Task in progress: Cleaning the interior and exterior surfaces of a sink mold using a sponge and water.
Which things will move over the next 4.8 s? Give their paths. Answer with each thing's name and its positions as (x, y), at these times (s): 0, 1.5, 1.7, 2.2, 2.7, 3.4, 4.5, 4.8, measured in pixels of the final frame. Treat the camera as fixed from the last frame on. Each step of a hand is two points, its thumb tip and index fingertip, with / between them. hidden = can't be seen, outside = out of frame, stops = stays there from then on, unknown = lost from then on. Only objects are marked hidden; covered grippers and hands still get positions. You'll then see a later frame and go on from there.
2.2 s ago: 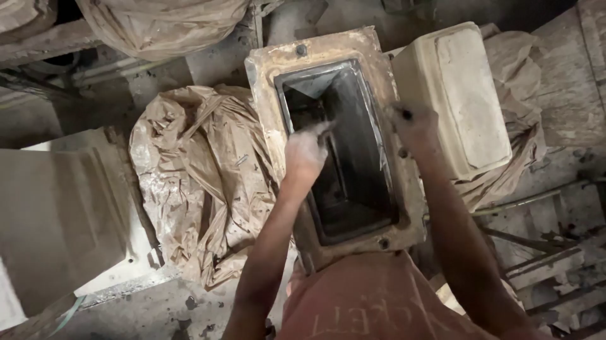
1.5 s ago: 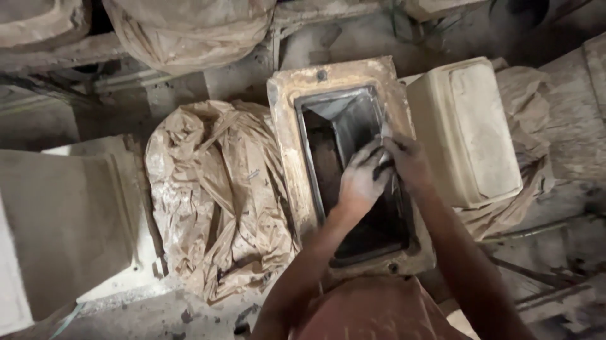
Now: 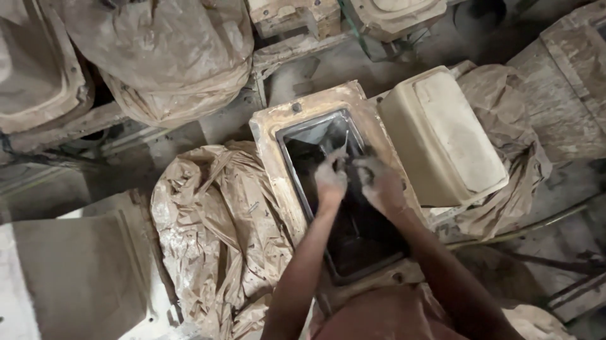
thin metal scraping blade: (345, 151) (366, 211) (356, 202) (338, 139) (367, 193) (391, 251) (343, 279) (301, 298)
left hand: (339, 165)/(344, 154) (351, 223)/(367, 207) (347, 210)/(357, 200) (336, 150)/(341, 134) (358, 212)/(369, 189) (378, 265)/(396, 248) (322, 300)/(335, 274) (298, 313)/(299, 297)
right hand: (361, 172)/(354, 164) (381, 220)/(376, 206) (385, 201)/(377, 197) (390, 177)/(395, 177) (421, 177)/(421, 181) (420, 193)/(423, 191) (366, 277)/(361, 269) (411, 271)/(411, 264)

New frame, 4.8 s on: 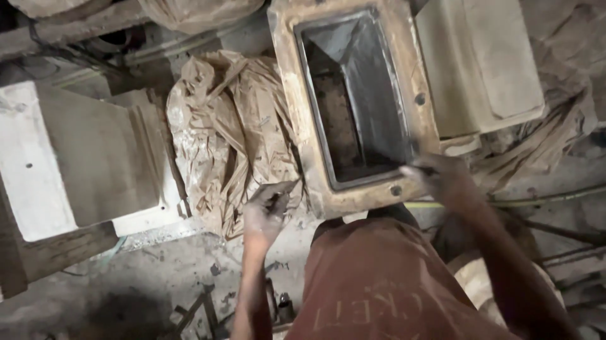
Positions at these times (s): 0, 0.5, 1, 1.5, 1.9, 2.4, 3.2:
thin metal scraping blade: (292, 184) (357, 200) (363, 274) (376, 302) (390, 302) (387, 314) (360, 301)
left hand: (287, 196)/(290, 183) (357, 217)/(357, 212) (307, 278)/(374, 241) (319, 332)/(377, 283) (327, 328)/(384, 287) (352, 339)/(376, 280) outside/(343, 291)
right hand: (405, 174)/(406, 169) (360, 231)/(355, 215) (384, 288)/(377, 271) (393, 314)/(392, 298) (406, 317)/(405, 301) (402, 322)/(399, 304) (376, 313)/(373, 295)

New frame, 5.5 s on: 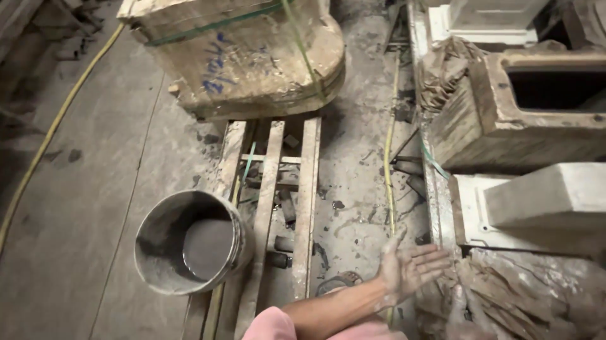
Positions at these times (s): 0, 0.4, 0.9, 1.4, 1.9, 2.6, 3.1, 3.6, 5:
thin metal scraping blade: (454, 274) (444, 267) (426, 257) (433, 258) (421, 253) (451, 255) (451, 280) (481, 269) hidden
left hand: (400, 229)/(440, 247) (395, 209)/(448, 230) (400, 178)/(470, 196) (398, 176)/(473, 185) (400, 185)/(457, 169) (453, 230)/(457, 198) (453, 262)/(452, 260) (473, 251)/(485, 232) (434, 220)/(435, 223)
right hand: (439, 320)/(441, 312) (449, 281)/(453, 275) (434, 275)/(438, 261) (441, 275)/(441, 265) (425, 273)/(415, 282) (449, 271)/(434, 277) (458, 292)/(454, 303) (476, 288)/(467, 286) (458, 290)/(456, 285)

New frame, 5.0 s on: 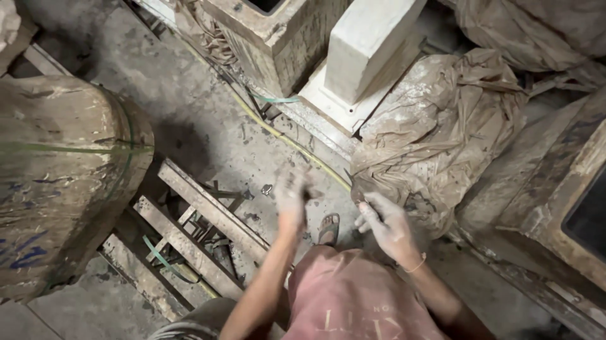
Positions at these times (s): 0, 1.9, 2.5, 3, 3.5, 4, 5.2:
left hand: (301, 174)/(306, 172) outside (243, 158)/(244, 154) (461, 196)/(459, 210) outside outside outside
right hand: (361, 206)/(358, 201) (328, 218)/(319, 211) (310, 189)/(307, 182) (427, 224)/(437, 214) outside/(565, 332) outside outside

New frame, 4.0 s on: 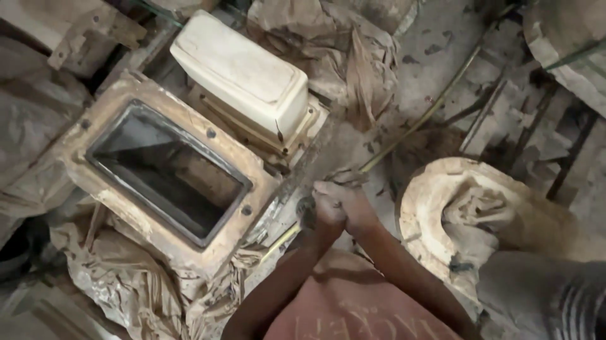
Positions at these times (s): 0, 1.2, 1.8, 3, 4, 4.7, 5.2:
left hand: (346, 200)/(347, 198) (320, 222)/(322, 214) (274, 296)/(273, 296) outside outside (243, 322)/(245, 311) (313, 216)/(302, 205)
right hand: (324, 190)/(324, 189) (314, 230)/(317, 229) (288, 302)/(279, 304) outside outside (232, 298)/(226, 289) (301, 92)/(287, 71)

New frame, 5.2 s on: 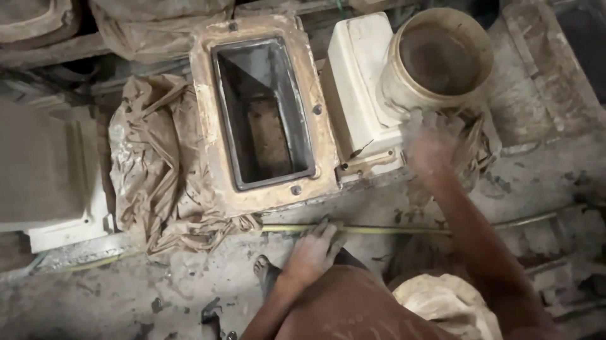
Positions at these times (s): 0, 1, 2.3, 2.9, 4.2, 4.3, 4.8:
small cream plastic bucket: (438, 62) (357, 211) (466, 339) (462, 327) stops
left hand: (342, 240)/(339, 223) (314, 269)/(337, 215) outside (478, 304)/(486, 296) (408, 307)/(409, 313) (413, 311)/(416, 314) (452, 324)/(441, 317)

